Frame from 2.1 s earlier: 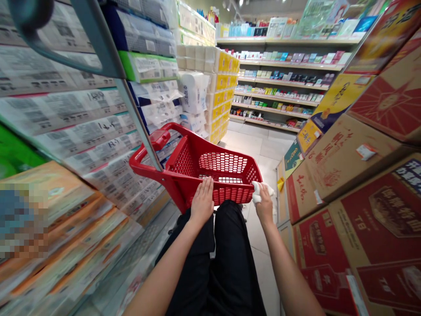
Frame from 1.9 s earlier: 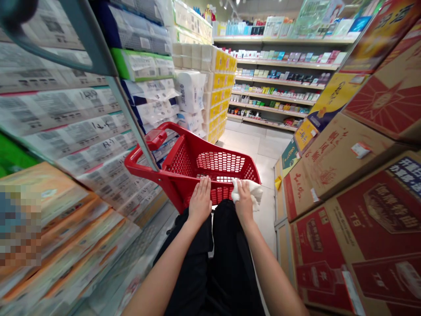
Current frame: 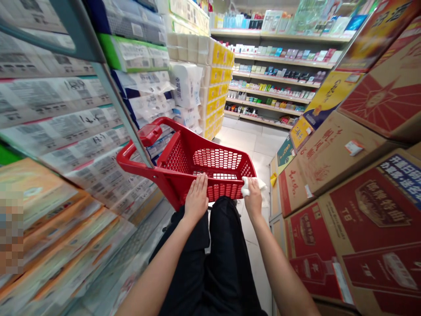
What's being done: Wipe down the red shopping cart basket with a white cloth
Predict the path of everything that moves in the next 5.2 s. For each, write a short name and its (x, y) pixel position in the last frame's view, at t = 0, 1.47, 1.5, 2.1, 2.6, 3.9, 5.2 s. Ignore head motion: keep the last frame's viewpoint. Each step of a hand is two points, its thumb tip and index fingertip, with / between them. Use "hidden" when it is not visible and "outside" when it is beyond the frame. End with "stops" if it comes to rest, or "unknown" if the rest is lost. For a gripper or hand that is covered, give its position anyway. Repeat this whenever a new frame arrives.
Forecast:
white cloth: (253, 186) (227, 185) (228, 185) (251, 186) (233, 185) (259, 188) (243, 186)
right hand: (250, 192)/(247, 177) (220, 194)/(214, 177) (222, 194)/(215, 177) (247, 192)/(245, 177) (227, 193)/(220, 177) (255, 192)/(252, 179) (235, 194)/(231, 177)

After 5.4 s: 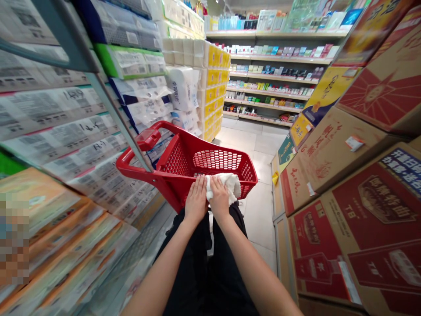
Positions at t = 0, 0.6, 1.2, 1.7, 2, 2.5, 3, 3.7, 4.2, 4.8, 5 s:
red shopping cart: (195, 168) (195, 168) (195, 168) (195, 168) (197, 168) (196, 172) (198, 180) stops
white cloth: (224, 186) (260, 190) (230, 186) (254, 186) (227, 187) (255, 191) (229, 205) (260, 211) (250, 209) (227, 206) (247, 207)
left hand: (205, 196)/(207, 178) (205, 198)/(207, 178) (205, 198)/(207, 178) (205, 199)/(207, 178) (206, 198)/(208, 178) (205, 206)/(209, 184) (204, 216)/(208, 195) stops
right hand: (216, 192)/(210, 177) (257, 192)/(254, 178) (224, 194)/(216, 179) (251, 192)/(248, 178) (219, 194)/(214, 177) (250, 198)/(245, 183) (220, 214)/(213, 194) (254, 217)/(249, 198) (247, 217)/(240, 199) (220, 215)/(212, 196) (242, 215)/(233, 197)

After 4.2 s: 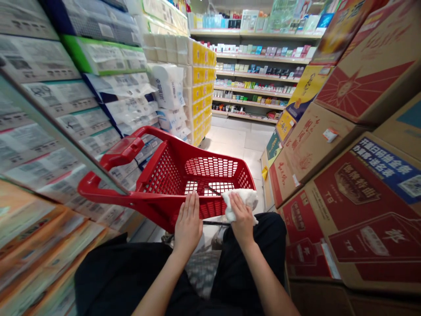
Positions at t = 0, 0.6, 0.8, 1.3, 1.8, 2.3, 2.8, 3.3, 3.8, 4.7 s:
white cloth: (240, 203) (217, 202) (237, 201) (241, 202) (254, 200) (218, 202) (256, 200) (220, 201) (253, 200) (256, 199)
right hand: (237, 211)/(230, 194) (211, 211)/(202, 193) (232, 210)/(223, 192) (235, 212)/(228, 192) (250, 206)/(243, 190) (209, 210)/(201, 192) (257, 206)/(254, 189) (212, 210)/(202, 194) (252, 208)/(248, 190) (255, 205)/(251, 190)

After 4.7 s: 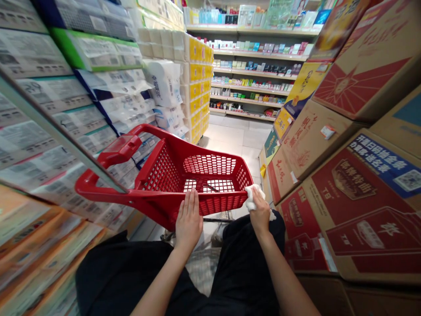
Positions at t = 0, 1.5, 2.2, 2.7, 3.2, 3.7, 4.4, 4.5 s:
white cloth: (255, 197) (236, 198) (219, 198) (254, 197) (221, 198) (247, 199) (258, 198) (255, 198)
right hand: (254, 203)/(250, 188) (231, 207)/(222, 191) (211, 210)/(200, 192) (254, 203)/(248, 189) (215, 210)/(204, 194) (244, 207)/(236, 189) (256, 204)/(252, 190) (255, 204)/(250, 189)

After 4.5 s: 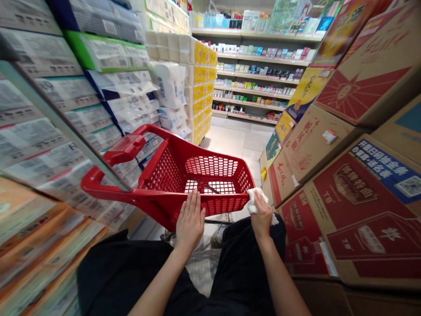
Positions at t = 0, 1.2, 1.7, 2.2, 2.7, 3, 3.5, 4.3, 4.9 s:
red shopping cart: (186, 178) (186, 178) (187, 178) (189, 175) (196, 170) (204, 166) (212, 162) (198, 163) (196, 168)
white cloth: (257, 200) (224, 198) (257, 197) (257, 193) (258, 188) (260, 188) (252, 195) (199, 201) (202, 209)
right hand: (256, 206)/(252, 191) (217, 211)/(207, 193) (256, 203)/(249, 191) (254, 197)/(249, 188) (254, 192)/(251, 183) (256, 191)/(253, 182) (247, 202)/(242, 190) (193, 211)/(181, 199) (196, 219)/(185, 207)

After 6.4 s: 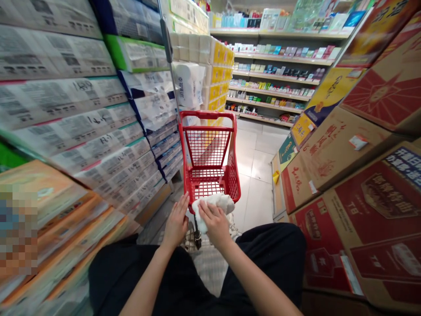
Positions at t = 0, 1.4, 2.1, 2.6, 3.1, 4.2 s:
white cloth: (214, 209) (217, 207) (233, 203) (221, 206) (221, 207) (209, 208)
right hand: (206, 218)/(197, 205) (206, 213)/(201, 199) (230, 210)/(224, 197) (212, 215)/(206, 202) (208, 216)/(203, 201) (192, 214)/(190, 198)

